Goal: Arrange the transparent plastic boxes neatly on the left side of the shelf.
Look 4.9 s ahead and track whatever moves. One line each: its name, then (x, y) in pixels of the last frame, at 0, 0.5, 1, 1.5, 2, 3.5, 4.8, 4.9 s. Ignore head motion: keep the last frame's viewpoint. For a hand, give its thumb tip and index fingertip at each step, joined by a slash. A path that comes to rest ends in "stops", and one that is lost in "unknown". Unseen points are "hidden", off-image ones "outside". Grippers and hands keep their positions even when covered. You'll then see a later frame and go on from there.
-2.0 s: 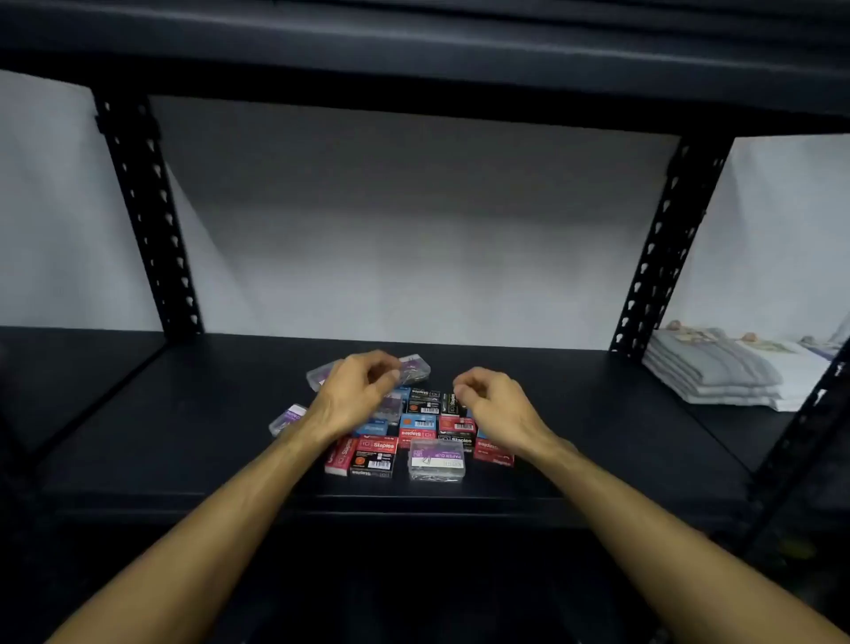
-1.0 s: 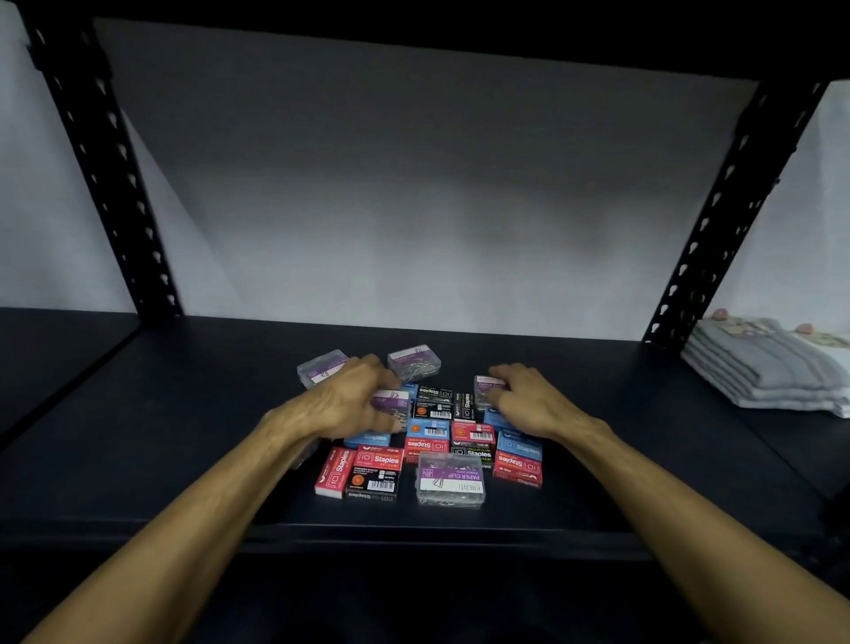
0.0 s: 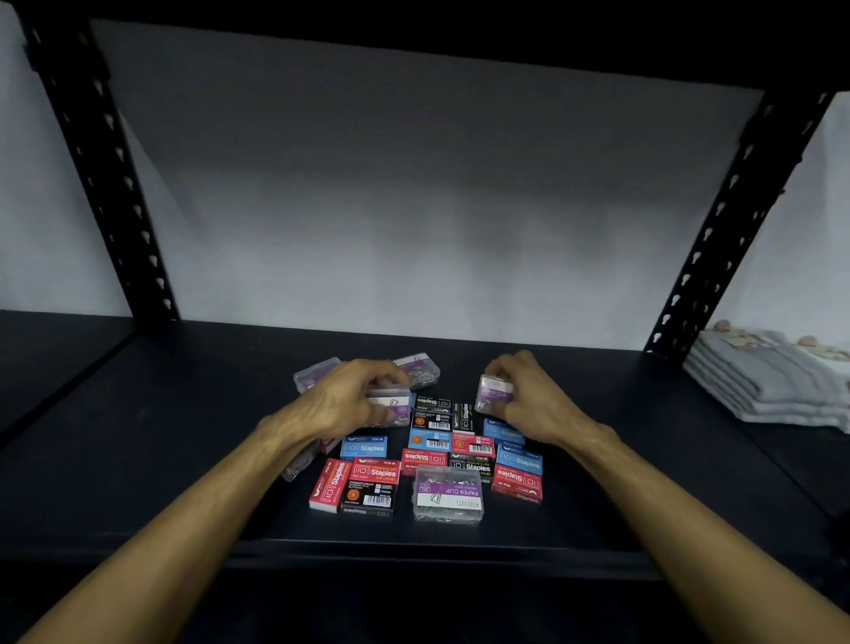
clear plastic box with purple label: (388, 406) (376, 386) (242, 364) (195, 369) (200, 363) stops
clear plastic box with purple label: (495, 396) (487, 389) (350, 359) (247, 361) (257, 366) (263, 363) stops
clear plastic box with purple label: (295, 457) (295, 457) (295, 457) (295, 457) (295, 457) (277, 445) (247, 423) (245, 424)
clear plastic box with purple label: (317, 374) (317, 374) (317, 374) hidden hidden (314, 377) (330, 353) (331, 359)
left hand: (395, 412)/(408, 382) (377, 394)/(393, 367) (238, 373)/(261, 346) (186, 376)/(212, 355) (187, 368)/(218, 347) (283, 459)/(301, 409) (259, 440)/(270, 405) (257, 439)/(270, 407)
right hand: (487, 404)/(487, 376) (488, 400)/(481, 374) (352, 368)/(337, 337) (256, 372)/(237, 340) (263, 374)/(245, 345) (305, 372)/(336, 348) (342, 360)/(341, 333) (340, 365)/(338, 331)

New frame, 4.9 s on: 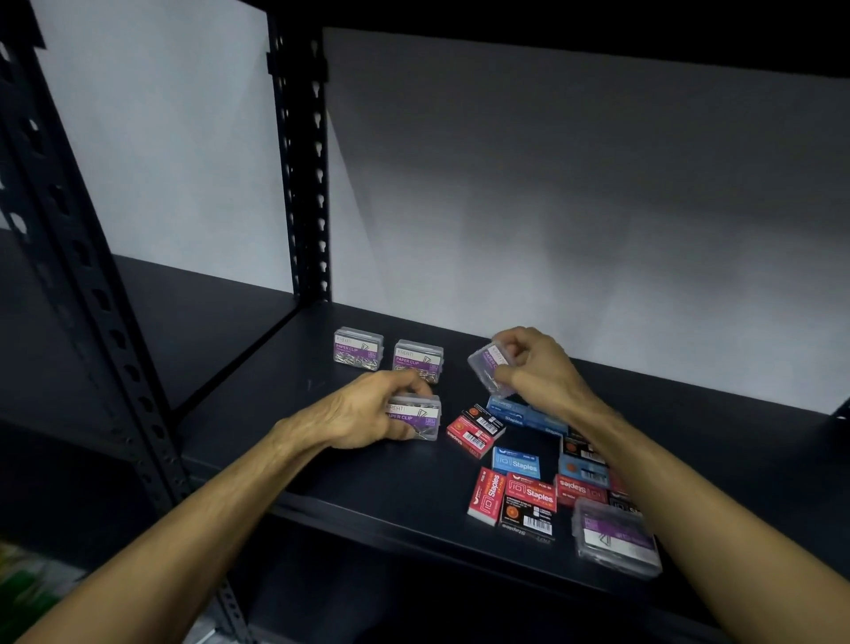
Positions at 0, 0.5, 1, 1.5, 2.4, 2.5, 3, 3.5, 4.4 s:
clear plastic box with purple label: (413, 417) (410, 412) (369, 388) (343, 376) stops
clear plastic box with purple label: (493, 368) (492, 387) (439, 396) (418, 395) (409, 390) (411, 390) (409, 384) stops
left hand: (416, 432)/(431, 404) (410, 428)/(420, 398) (357, 395)/(378, 367) (330, 382)/(353, 353) (335, 378)/(350, 341) (337, 371)/(347, 328) (407, 333)/(413, 300) (545, 377)/(550, 350) (566, 413)/(562, 379)
right hand: (494, 373)/(494, 339) (490, 393)/(485, 365) (440, 395)/(431, 361) (423, 394)/(416, 360) (413, 391)/(408, 357) (420, 390)/(417, 352) (531, 363)/(528, 342) (625, 459)/(613, 432) (628, 575)/(619, 509)

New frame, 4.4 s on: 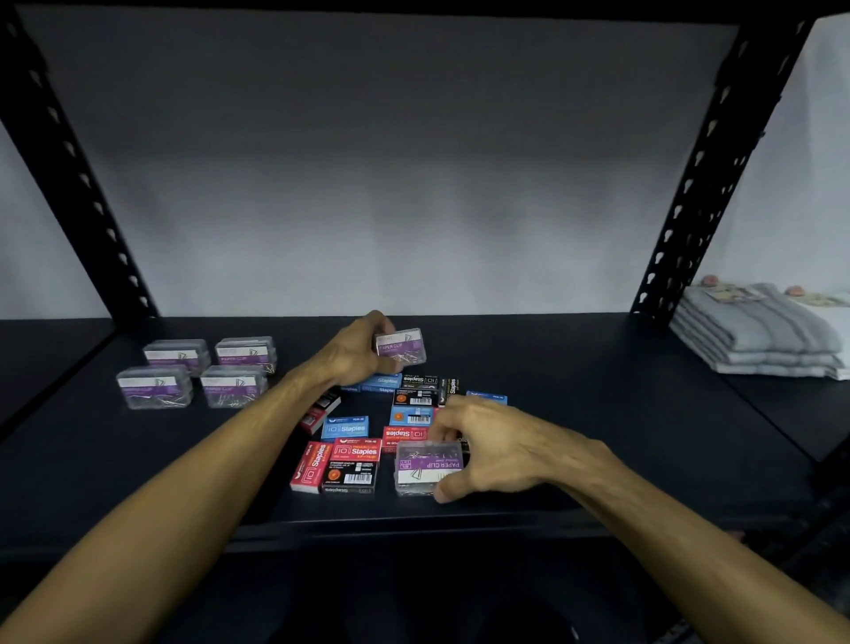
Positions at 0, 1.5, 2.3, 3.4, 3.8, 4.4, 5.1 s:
clear plastic box with purple label: (400, 347) (387, 357) (308, 395) (119, 429) (120, 430) (115, 430) (111, 431)
clear plastic box with purple label: (429, 467) (456, 388) (414, 387) (211, 424) stops
left hand: (399, 368)/(392, 337) (379, 370)/(379, 341) (303, 408)/(302, 376) (114, 442)/(118, 409) (113, 440)/(116, 409) (110, 439)/(113, 410) (94, 439)/(109, 415)
right hand: (429, 496)/(430, 441) (441, 408)/(444, 371) (410, 398)/(404, 369) (207, 432)/(199, 390) stops

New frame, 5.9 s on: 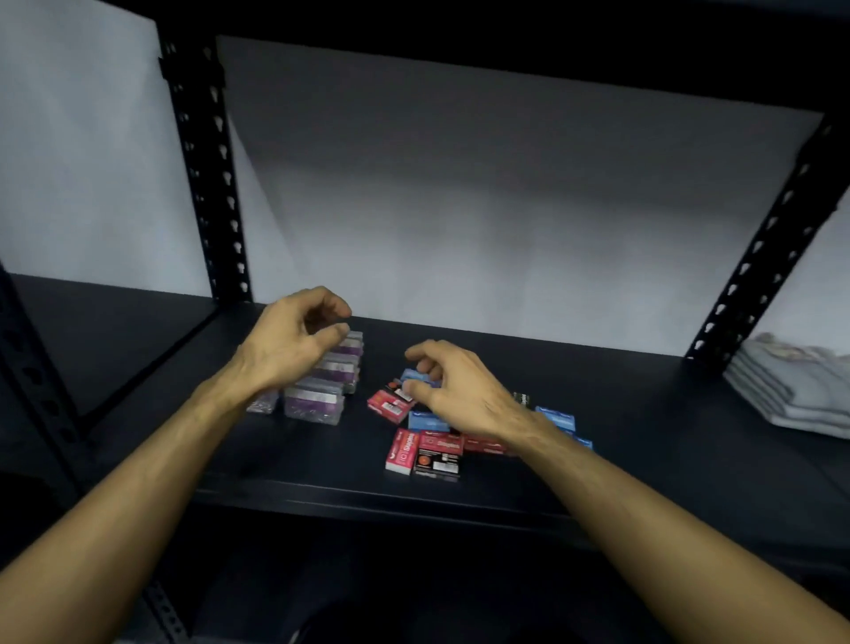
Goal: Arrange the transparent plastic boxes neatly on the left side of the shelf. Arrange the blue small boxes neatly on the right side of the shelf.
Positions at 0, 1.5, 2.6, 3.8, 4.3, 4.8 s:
small blue staple box: (555, 420) (555, 414) (563, 405) (638, 394) (644, 393) (645, 394)
small blue staple box: (582, 442) (565, 441) (613, 423) (690, 399) stops
left hand: (344, 328)/(348, 319) (558, 417)/(563, 404) (570, 404)/(577, 398) (641, 396)/(651, 388) (654, 397)/(655, 366) (535, 371)/(534, 357)
right hand: (405, 378)/(407, 348) (575, 444)/(571, 434) (624, 425)/(614, 417) (708, 397)/(688, 390) (697, 400)/(703, 370) (592, 362)/(591, 346)

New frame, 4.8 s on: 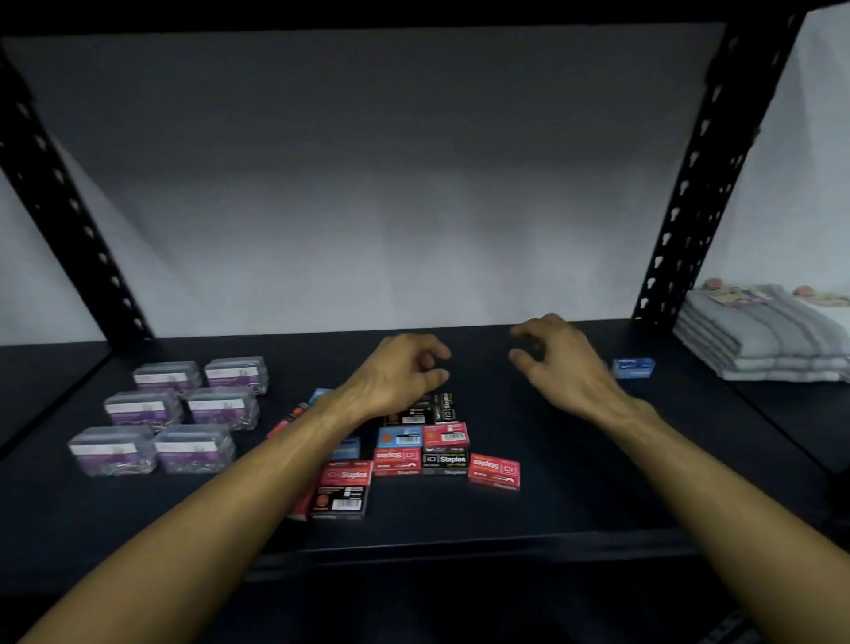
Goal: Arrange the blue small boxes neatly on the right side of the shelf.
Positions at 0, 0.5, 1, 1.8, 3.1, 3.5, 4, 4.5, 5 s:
small blue staple box: (320, 396) (320, 396) (333, 400) (367, 376) (601, 393) (583, 396) (584, 402) (596, 392) (595, 391)
small blue staple box: (369, 403) (369, 403) (373, 405) (406, 376) (648, 405) (648, 405) (648, 401) (646, 393) (647, 390)
left hand: (448, 371)/(449, 354) (338, 394)/(342, 376) (339, 400)/(343, 385) (371, 381)/(379, 370) (598, 401)/(607, 385) (590, 404)/(608, 388) (590, 410)/(599, 387) (600, 396)/(605, 384) (601, 396)/(605, 377)
right hand: (511, 350)/(510, 331) (379, 394)/(382, 370) (370, 405)/(372, 384) (410, 377)/(407, 368) (656, 406)/(640, 394) (655, 404)/(641, 392) (659, 402)/(642, 389) (659, 392)/(642, 376) (658, 393)/(643, 365)

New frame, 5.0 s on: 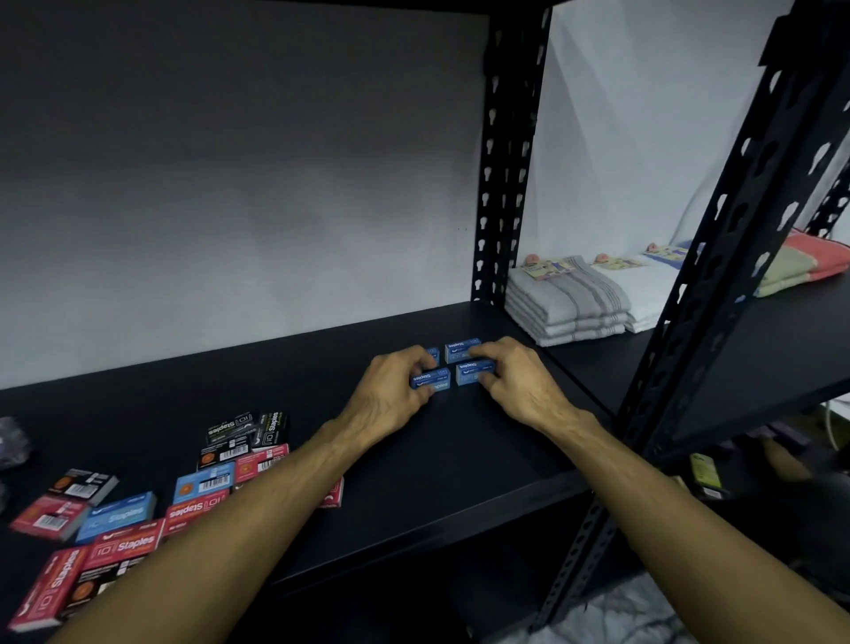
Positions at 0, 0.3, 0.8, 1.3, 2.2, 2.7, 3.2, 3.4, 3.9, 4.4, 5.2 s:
small blue staple box: (116, 515) (116, 515) (116, 515) (116, 515) (124, 502) (127, 492) (132, 488) (134, 487) (158, 461) (312, 425) (436, 408)
small blue staple box: (205, 481) (205, 481) (205, 481) (205, 481) (200, 479) (207, 484) (206, 465) (208, 464) (241, 434) (415, 396) (495, 395)
left hand: (431, 385)/(433, 365) (419, 376)/(412, 346) (237, 428)/(240, 412) (99, 516)/(114, 490) (114, 511)/(143, 466) (120, 501)/(143, 473) (123, 490)/(147, 465) (125, 488)/(150, 462) (154, 466)/(174, 445) (310, 431)/(323, 413) (435, 412)/(439, 394)
right hand: (482, 371)/(470, 347) (476, 369)/(478, 328) (315, 411)/(307, 393) (192, 478)/(185, 466) (196, 490)/(183, 462) (193, 504)/(196, 471) (198, 455)/(186, 446) (214, 463)/(187, 453) (248, 427)/(229, 415) (431, 391)/(410, 383) (517, 394)/(492, 389)

